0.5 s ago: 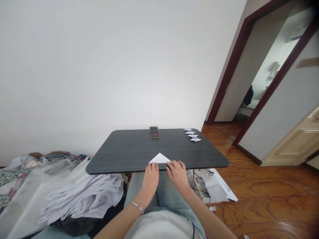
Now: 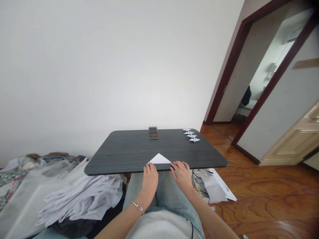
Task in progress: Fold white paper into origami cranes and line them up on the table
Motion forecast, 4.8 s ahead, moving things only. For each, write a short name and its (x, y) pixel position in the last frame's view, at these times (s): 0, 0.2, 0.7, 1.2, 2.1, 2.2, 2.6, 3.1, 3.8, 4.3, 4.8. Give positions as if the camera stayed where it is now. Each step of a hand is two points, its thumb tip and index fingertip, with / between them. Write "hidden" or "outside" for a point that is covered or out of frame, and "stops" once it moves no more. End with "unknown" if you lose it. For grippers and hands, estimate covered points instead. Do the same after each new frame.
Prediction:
white origami paper sheet: (159, 159) (159, 159) (160, 159) (159, 159) (159, 160) (158, 160) (159, 160) (159, 160) (158, 163) (161, 167) (160, 160)
left hand: (154, 172)/(153, 166) (152, 172)/(151, 165) (149, 172)/(148, 165) (161, 174)/(164, 165) (153, 173)/(156, 165) (152, 174)/(154, 165) (149, 175)/(151, 166) (151, 173)/(150, 167) (158, 172)/(157, 165) (153, 172)/(158, 168) (142, 162)/(143, 155)
right hand: (173, 167)/(171, 164) (173, 167)/(171, 164) (173, 168)/(171, 164) (173, 167)/(170, 164) (169, 168)/(167, 164) (170, 168)/(167, 164) (172, 168)/(169, 164) (174, 167)/(173, 161) (176, 166)/(173, 167) (167, 166)/(167, 176) (169, 166)/(170, 172)

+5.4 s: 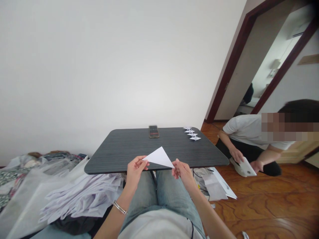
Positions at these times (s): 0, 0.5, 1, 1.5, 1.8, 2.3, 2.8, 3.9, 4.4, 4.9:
left hand: (148, 160)/(147, 157) (148, 160)/(145, 155) (148, 161)/(146, 158) (153, 163)/(149, 157) (156, 165)/(148, 154) (153, 165)/(144, 153) (151, 164)/(150, 159) (152, 167)/(149, 172) (146, 164)/(146, 164) (154, 166)/(152, 172)
right hand: (176, 159)/(171, 168) (172, 163)/(170, 170) (170, 164)/(169, 170) (167, 166)/(170, 173) (166, 167)/(169, 174) (167, 167)/(169, 173) (167, 166)/(171, 172) (166, 168)/(171, 173) (169, 166)/(173, 172) (164, 168)/(165, 172)

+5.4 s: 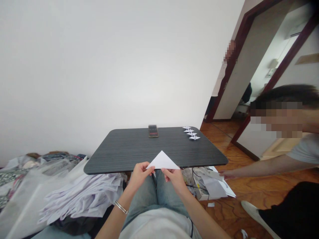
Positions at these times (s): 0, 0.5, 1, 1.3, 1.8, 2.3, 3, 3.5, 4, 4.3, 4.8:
white origami paper sheet: (162, 161) (159, 160) (154, 157) (156, 158) (152, 158) (154, 158) (159, 155) (156, 158) (162, 161) (162, 161) (158, 162)
left hand: (156, 167)/(154, 172) (152, 165)/(150, 171) (149, 163)/(147, 169) (150, 164)/(148, 169) (161, 165)/(159, 162) (155, 165)/(152, 162) (140, 160)/(139, 155) (152, 163)/(151, 168) (158, 167)/(157, 172) (158, 168)/(157, 172) (155, 168)/(153, 173)
right hand: (161, 168)/(164, 173) (168, 166)/(172, 171) (173, 163)/(174, 167) (169, 163)/(171, 168) (166, 164)/(169, 171) (168, 164)/(171, 171) (172, 162)/(172, 167) (169, 164)/(170, 169) (159, 168)/(161, 173) (159, 168)/(162, 175) (164, 167)/(166, 171)

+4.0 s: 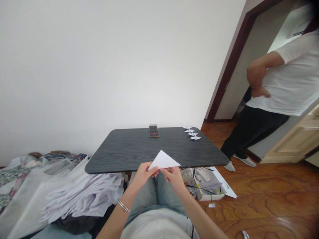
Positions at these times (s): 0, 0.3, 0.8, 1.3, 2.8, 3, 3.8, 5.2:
white origami paper sheet: (163, 161) (163, 161) (159, 161) (156, 161) (161, 156) (159, 158) (162, 167) (164, 170)
left hand: (159, 167)/(158, 172) (159, 167)/(158, 172) (156, 168)/(154, 173) (152, 167)/(150, 172) (143, 160)/(142, 164) (143, 158)/(145, 158) (153, 164)/(154, 160) (155, 166)/(157, 162)
right hand: (160, 168)/(162, 173) (160, 168)/(163, 175) (165, 167)/(166, 170) (173, 164)/(174, 168) (174, 162)/(173, 166) (173, 163)/(172, 168) (170, 165)/(167, 169) (169, 163)/(170, 170)

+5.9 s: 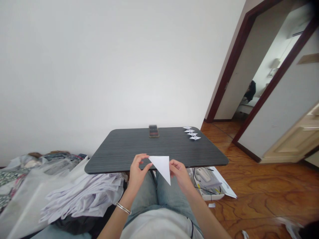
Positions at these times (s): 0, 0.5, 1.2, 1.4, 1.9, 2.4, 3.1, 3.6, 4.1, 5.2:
white origami paper sheet: (163, 166) (161, 163) (159, 163) (158, 162) (158, 159) (158, 160) (157, 160) (159, 163) (159, 165) (158, 170)
left hand: (151, 163)/(150, 158) (148, 162)/(150, 162) (157, 167)/(155, 160) (153, 164)/(153, 161) (147, 159)/(146, 164) (146, 160)/(145, 165) (148, 160)/(146, 165) (147, 161)/(146, 155) (147, 168)/(152, 162) (147, 167)/(151, 165)
right hand: (167, 164)/(168, 169) (166, 163)/(167, 165) (164, 165)/(166, 167) (164, 164)/(168, 168) (169, 161)/(171, 167) (168, 161)/(170, 167) (169, 159)/(170, 164) (170, 159)/(170, 162) (169, 160)/(170, 164) (164, 174)/(161, 170)

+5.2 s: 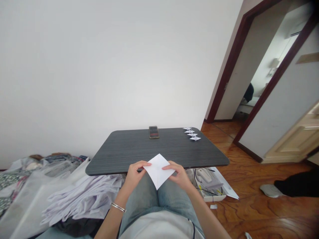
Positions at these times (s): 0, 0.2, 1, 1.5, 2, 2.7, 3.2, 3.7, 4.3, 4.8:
white origami paper sheet: (159, 171) (159, 168) (160, 161) (161, 161) (161, 162) (160, 164) (158, 168) (159, 168) (158, 173) (159, 172)
left hand: (147, 168)/(152, 166) (147, 167)/(151, 165) (149, 168)/(150, 169) (154, 166)/(151, 170) (155, 169)/(149, 173) (156, 169)/(149, 175) (158, 177)/(151, 153) (158, 173)/(157, 165) (157, 170)/(155, 165) (157, 169)/(153, 167)
right hand: (165, 175)/(162, 171) (167, 171)/(165, 171) (169, 169)/(170, 171) (168, 165)/(170, 168) (169, 164)/(170, 167) (169, 165)/(172, 168) (165, 170)/(169, 171) (165, 170)/(171, 173) (166, 168)/(167, 161) (166, 165)/(164, 166)

